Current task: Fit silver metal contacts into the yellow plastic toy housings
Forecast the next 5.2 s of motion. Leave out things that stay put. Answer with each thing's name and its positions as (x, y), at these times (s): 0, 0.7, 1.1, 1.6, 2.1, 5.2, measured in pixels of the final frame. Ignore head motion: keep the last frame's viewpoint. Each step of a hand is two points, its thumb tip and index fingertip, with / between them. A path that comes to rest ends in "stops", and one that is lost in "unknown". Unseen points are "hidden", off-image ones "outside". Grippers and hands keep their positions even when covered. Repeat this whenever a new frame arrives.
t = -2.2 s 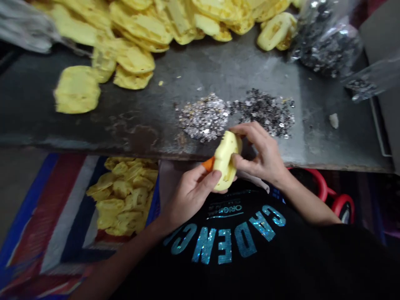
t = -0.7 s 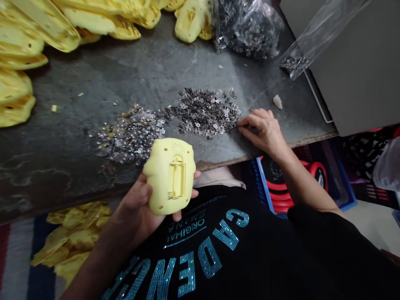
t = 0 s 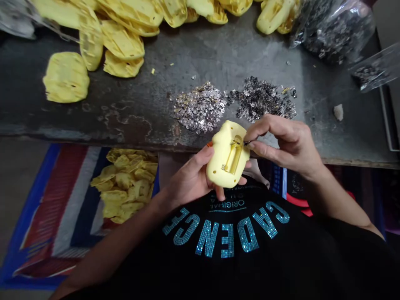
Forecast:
yellow plastic toy housing: (228, 155) (226, 154) (224, 154) (229, 155) (241, 158) hidden
yellow plastic toy housing: (66, 77) (66, 77) (66, 77) (66, 77) (66, 77) (204, 152)
small silver metal contact: (245, 142) (232, 142) (233, 142) hidden hidden hidden
left hand: (214, 144)/(238, 142) (212, 143)/(237, 145) (208, 142)/(235, 142) (229, 180)/(219, 134) (235, 182)/(232, 157) (198, 138)/(224, 137)
right hand: (248, 147)/(246, 146) (234, 153)/(238, 155) (242, 145)/(237, 145) (229, 156)/(226, 125) (239, 165)/(249, 127) (290, 115)/(290, 115)

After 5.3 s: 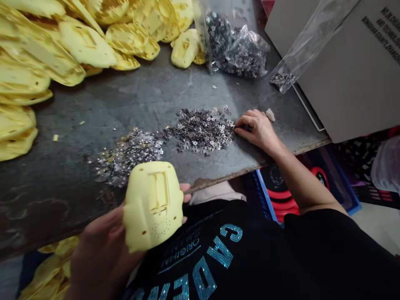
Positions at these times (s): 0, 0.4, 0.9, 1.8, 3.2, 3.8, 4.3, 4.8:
yellow plastic toy housing: (154, 205) (161, 200) (132, 232) (136, 237) (132, 244) (146, 250) (169, 221) (119, 187)
small silver metal contact: (234, 128) (213, 148) (159, 182) (171, 184) (168, 188) hidden hidden hidden
left hand: (126, 202)/(168, 184) (143, 185)/(188, 178) (125, 202)/(181, 186) (126, 201)/(183, 192) (119, 206)/(181, 192) (170, 242)/(168, 197) unknown
right hand: (235, 129)/(236, 129) (215, 152)/(214, 152) (170, 188)/(164, 188) (180, 186)/(174, 189) (183, 185)/(165, 188) (174, 200)/(164, 190) (182, 199)/(181, 176) (248, 123)/(246, 123)

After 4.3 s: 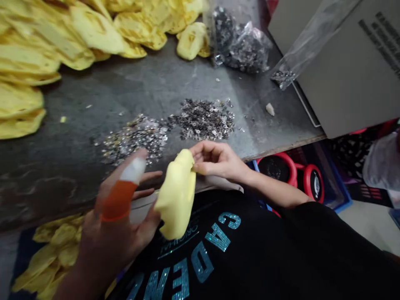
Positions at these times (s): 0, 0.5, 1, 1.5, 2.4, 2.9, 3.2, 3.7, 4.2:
yellow plastic toy housing: (176, 194) (132, 161) (160, 175) (146, 196) (156, 191) (154, 192) (156, 189) (154, 192) (162, 187)
small silver metal contact: hidden (247, 116) (203, 149) (146, 181) (152, 175) (151, 176) (155, 176) (160, 181) hidden
right hand: (188, 178)/(185, 159) (249, 116)/(247, 116) (210, 151)/(208, 149) (156, 184)/(151, 182) (152, 180)/(160, 177) (161, 191)/(161, 183) (169, 180)/(155, 180) (167, 180)/(151, 162) (162, 186)/(157, 157)

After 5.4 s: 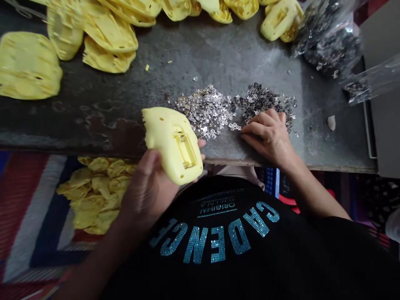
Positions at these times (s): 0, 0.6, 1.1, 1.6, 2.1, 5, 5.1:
yellow plastic toy housing: (174, 144) (203, 161) (213, 178) (217, 178) (217, 173) hidden hidden
small silver metal contact: (182, 137) (213, 153) (225, 167) (228, 168) (227, 162) hidden hidden
small silver metal contact: (236, 127) (235, 132) (220, 159) (221, 158) (222, 158) hidden hidden
left hand: (154, 141)/(187, 129) (180, 156)/(219, 145) (200, 159)/(232, 158) (205, 159)/(236, 158) (203, 159)/(231, 152) unknown
right hand: (242, 132)/(242, 133) (237, 133)/(236, 136) (220, 161)/(224, 162) (214, 181)/(227, 158) (227, 154)/(225, 146) (302, 138)/(297, 138) (299, 139)/(296, 138)

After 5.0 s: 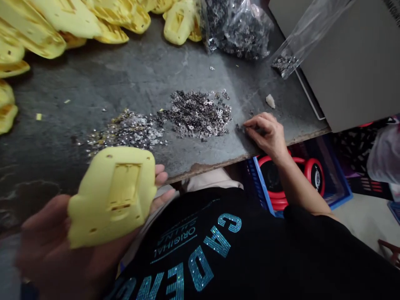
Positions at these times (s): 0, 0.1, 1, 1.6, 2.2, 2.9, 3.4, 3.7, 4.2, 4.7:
yellow plastic toy housing: hidden hidden (137, 199) (135, 203) (128, 200) (142, 197) (151, 200) (141, 200) (111, 230) (115, 227)
small silver metal contact: hidden hidden hidden hidden hidden hidden (224, 144) (200, 151) (134, 177) (134, 181)
right hand: (246, 127)/(243, 128) (245, 128)/(243, 128) (232, 137)/(233, 136) (206, 142)/(208, 140) (239, 130)/(239, 131) (230, 142)/(231, 145) (228, 146)/(227, 145) (208, 155)/(205, 156) (140, 185)/(144, 179) (151, 190)/(129, 188)

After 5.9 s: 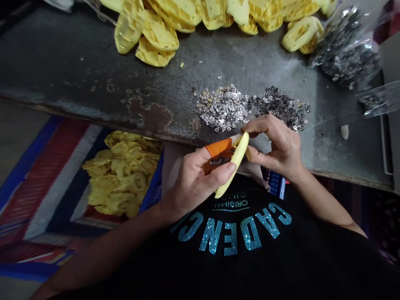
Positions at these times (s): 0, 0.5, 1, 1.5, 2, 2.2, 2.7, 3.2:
yellow plastic toy housing: (233, 164) (231, 162) (216, 125) (235, 143) (229, 155) (230, 156) (231, 154) (234, 154)
small silver metal contact: hidden hidden (271, 139) (264, 143) (242, 144) (240, 143) (241, 144) hidden
right hand: (245, 146)/(242, 137) (241, 154)/(242, 138) (273, 143)/(269, 144) (265, 146)/(263, 145) (245, 149)/(243, 148) (242, 150)/(246, 152) (249, 148)/(240, 147) (238, 151)/(234, 127)

